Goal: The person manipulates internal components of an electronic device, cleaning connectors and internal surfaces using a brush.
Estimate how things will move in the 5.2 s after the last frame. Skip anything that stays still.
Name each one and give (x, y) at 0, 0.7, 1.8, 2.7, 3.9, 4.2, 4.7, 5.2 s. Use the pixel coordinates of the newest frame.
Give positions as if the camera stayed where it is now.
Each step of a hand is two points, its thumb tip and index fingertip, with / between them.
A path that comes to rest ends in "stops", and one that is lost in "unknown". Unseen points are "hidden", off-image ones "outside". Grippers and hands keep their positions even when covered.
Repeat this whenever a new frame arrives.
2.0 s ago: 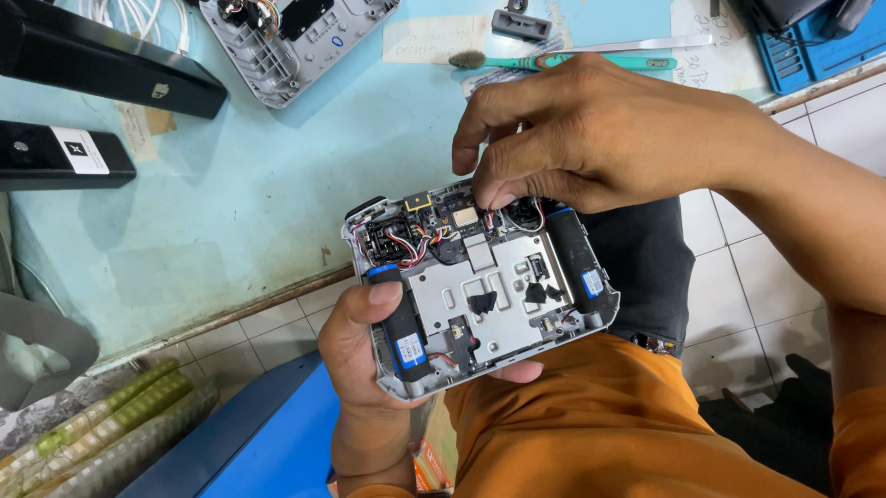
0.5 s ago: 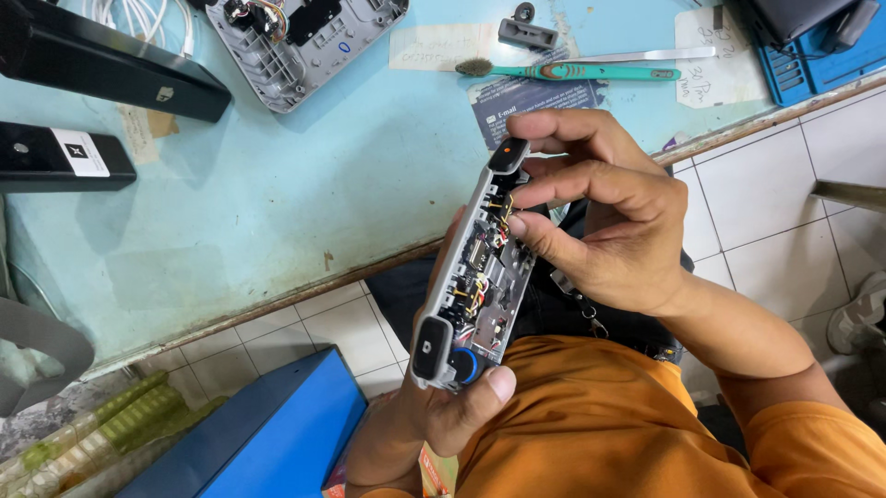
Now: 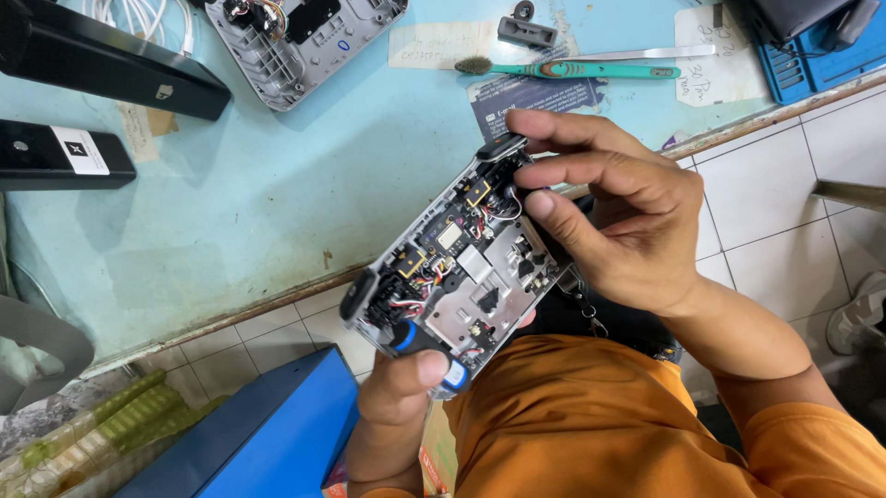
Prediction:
opened gray remote controller: (460, 270) (458, 259) (461, 276) (476, 259) (489, 263) (489, 263) (486, 261) (493, 251)
left hand: (440, 355)/(475, 237) (371, 318)/(450, 215) (407, 343)/(486, 242) (501, 357)/(498, 285) (542, 343)/(477, 229) (540, 345)/(463, 229) (543, 338)/(462, 219) (540, 333)/(461, 217)
right hand: (532, 198)/(527, 176) (555, 193)/(552, 166) (542, 171)/(521, 153) (538, 174)/(530, 159) (496, 227)/(512, 223) (494, 226)/(511, 223) (493, 226)/(514, 224) (495, 213)/(514, 208)

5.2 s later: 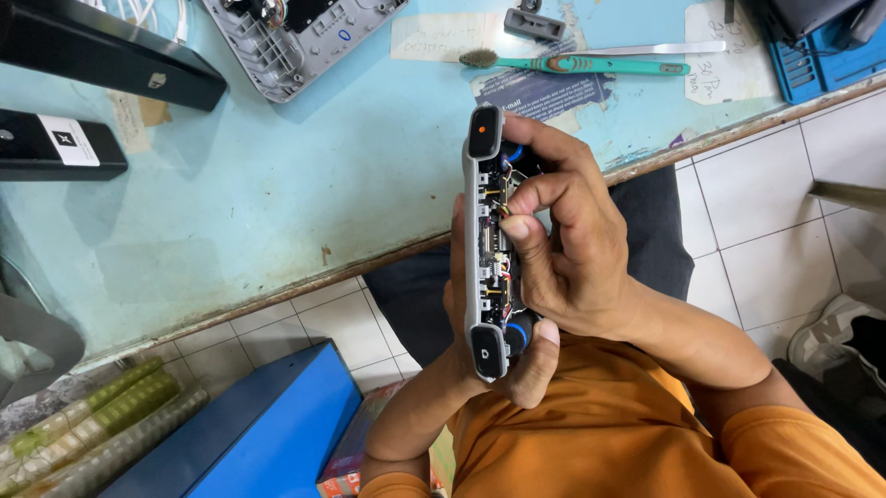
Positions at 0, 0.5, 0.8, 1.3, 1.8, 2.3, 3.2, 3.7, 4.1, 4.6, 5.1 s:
opened gray remote controller: (494, 246) (486, 246) (497, 248) (503, 256) (504, 256) (500, 247) (500, 247) (506, 242) (486, 229) (475, 240) (470, 252)
left hand: (540, 329)/(461, 211) (534, 335)/(460, 215) (541, 328)/(463, 213) (548, 325)/(472, 220) (546, 326)/(467, 222) (543, 321)/(469, 215) (546, 321)/(470, 218) (550, 316)/(473, 221) (518, 329)/(492, 248) (510, 337)/(510, 317) (460, 344)/(476, 245)
right hand: (497, 207)/(516, 203) (502, 214)/(512, 205) (495, 224)/(519, 206) (505, 219)/(530, 216) (501, 221)/(528, 215) (501, 211)/(522, 209) (500, 213)/(524, 208) (514, 203)/(528, 200) (513, 199)/(515, 191) (493, 205)/(508, 192) (521, 194)/(529, 185)

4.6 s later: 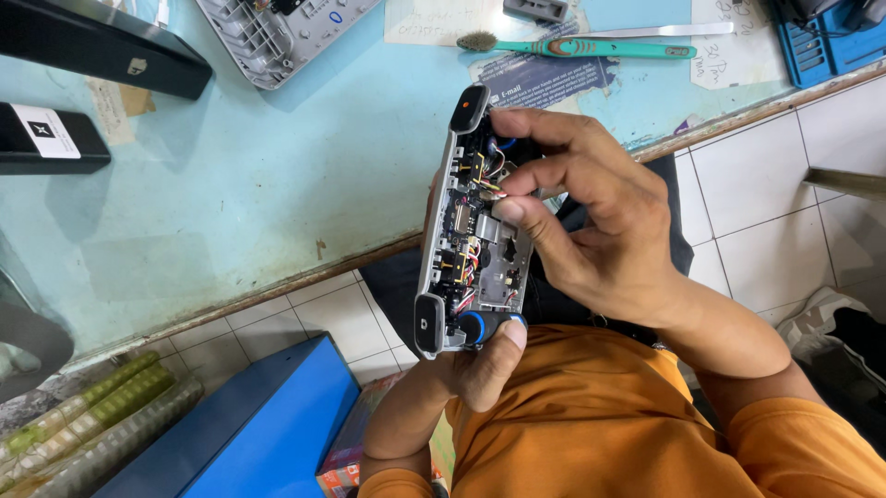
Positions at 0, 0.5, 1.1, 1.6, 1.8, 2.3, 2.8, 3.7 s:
opened gray remote controller: (476, 232) (471, 245) (477, 252) (490, 255) (490, 255) (490, 254) (498, 252) (486, 247)
left hand: (510, 330)/(511, 311) (461, 340)/(476, 237) (438, 342)/(491, 225) (486, 348)/(525, 265) (495, 341)/(524, 263) (502, 357)/(524, 278) (514, 364)/(519, 291) (482, 356)/(499, 253)
right hand: (497, 196)/(513, 182) (525, 185)/(534, 175) (540, 195)/(545, 189) (541, 176)/(540, 174) (538, 177)/(537, 176) (539, 183)/(538, 184) (536, 184)/(535, 185) (536, 199)/(547, 190)

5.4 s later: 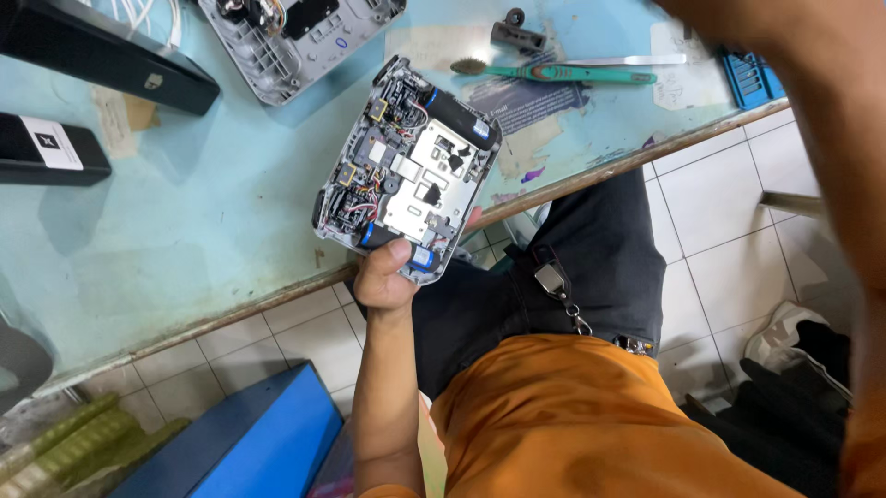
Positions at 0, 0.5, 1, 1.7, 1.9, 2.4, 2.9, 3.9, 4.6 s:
opened gray remote controller: (407, 172) (406, 167) (410, 165) (445, 183) (476, 189) (499, 190) stops
black bottle with yellow nozzle: hidden (514, 34) (556, 25) (543, 152) (542, 183) (554, 187) (549, 191) (547, 200) (627, 181)
left hand: (399, 249)/(414, 165) (397, 245)/(407, 155) (406, 240)/(419, 158) (475, 251)/(464, 183) (512, 267)/(505, 206) (541, 266)/(534, 226) (538, 271)/(533, 227) (534, 275)/(531, 233) (524, 279)/(524, 207)

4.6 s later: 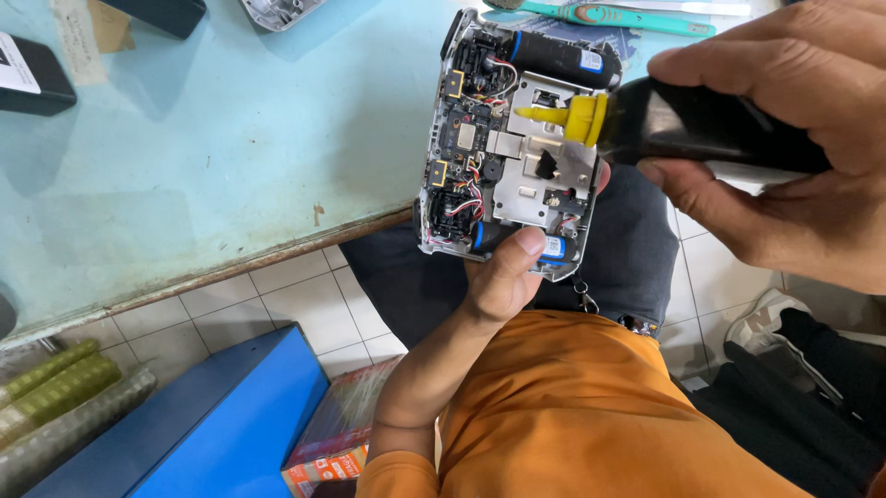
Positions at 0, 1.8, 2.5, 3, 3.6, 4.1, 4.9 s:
opened gray remote controller: (515, 145) (471, 145) (470, 156) (473, 152) (474, 153) (476, 150) (486, 150)
green toothbrush: (602, 15) (602, 15) outside outside outside (531, 127) (521, 138)
left hand: (539, 241)/(545, 160) (484, 219)/(482, 125) (476, 229)/(479, 140) (481, 224)/(478, 137) (485, 222)/(481, 138) (493, 215)/(488, 158) (491, 216)/(483, 164)
right hand: (653, 170)/(663, 64) (689, 13)/outside (611, 35)/(615, 17) (592, 9)/outside (611, 8)/outside (566, 152)/(546, 132) (572, 163)/(545, 128)

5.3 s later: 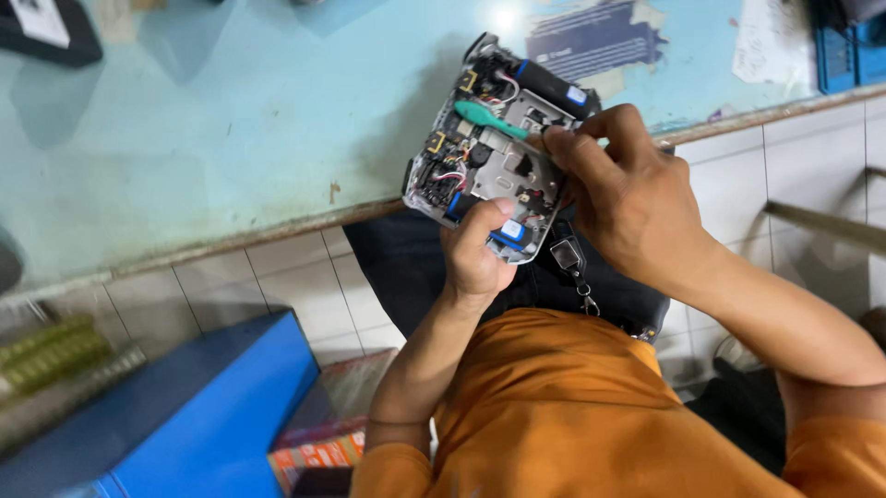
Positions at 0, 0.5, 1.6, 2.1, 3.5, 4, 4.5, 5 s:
opened gray remote controller: (500, 149) (507, 157) (580, 196) (586, 206) (586, 212) (593, 207) (600, 197) (599, 199)
green toothbrush: (533, 140) (559, 153) (721, 109) (725, 106) (717, 101) (738, 109) (771, 112) (770, 115)
left hand: (502, 202)/(504, 175) (521, 224)/(528, 185) (560, 201)/(564, 151) (537, 180)/(543, 173) (535, 157)/(533, 161) (568, 196)/(539, 166) (528, 181)/(520, 160) (517, 186)/(514, 165)
right hand: (582, 184)/(558, 146) (610, 170)/(593, 149) (613, 172)/(626, 124) (628, 173)/(626, 129) (631, 162)/(623, 128) (624, 178)/(633, 130) (639, 180)/(654, 126) (639, 182)/(656, 124)

